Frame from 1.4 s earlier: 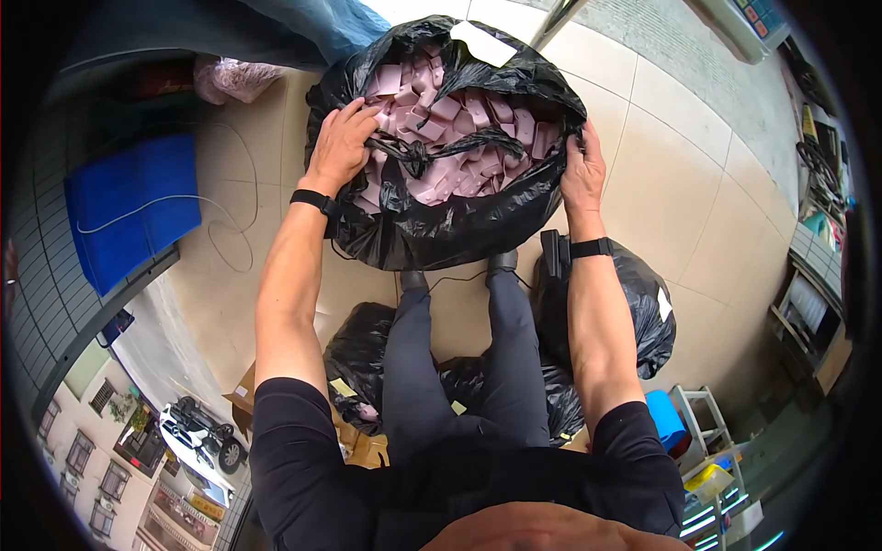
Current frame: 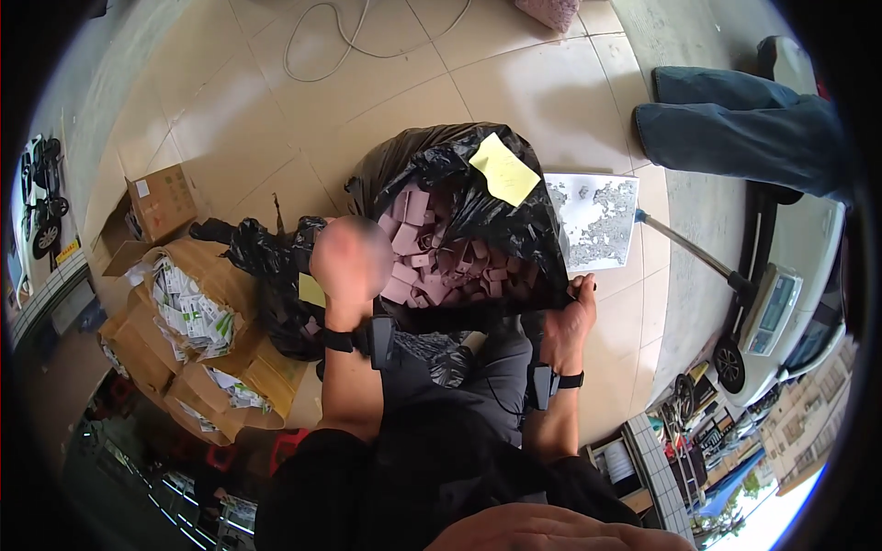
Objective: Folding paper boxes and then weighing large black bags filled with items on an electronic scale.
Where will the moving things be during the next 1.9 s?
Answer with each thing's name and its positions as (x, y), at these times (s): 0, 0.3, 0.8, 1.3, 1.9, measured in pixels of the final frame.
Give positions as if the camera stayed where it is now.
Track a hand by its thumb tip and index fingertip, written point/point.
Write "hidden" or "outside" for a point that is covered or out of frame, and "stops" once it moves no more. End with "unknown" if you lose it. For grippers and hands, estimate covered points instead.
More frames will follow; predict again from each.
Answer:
large black bag of pink boxes: (458, 227) (360, 166) (356, 117) (377, 117) (367, 124)
left hand: (330, 224)/(338, 238) (268, 205)/(277, 209) (351, 131)/(346, 124) (364, 89)/(364, 89) (381, 92)/(378, 83)
right hand: (595, 275)/(580, 284) (483, 146)/(473, 154) (430, 66)/(433, 73) (409, 99)/(409, 99) (381, 118)/(383, 115)

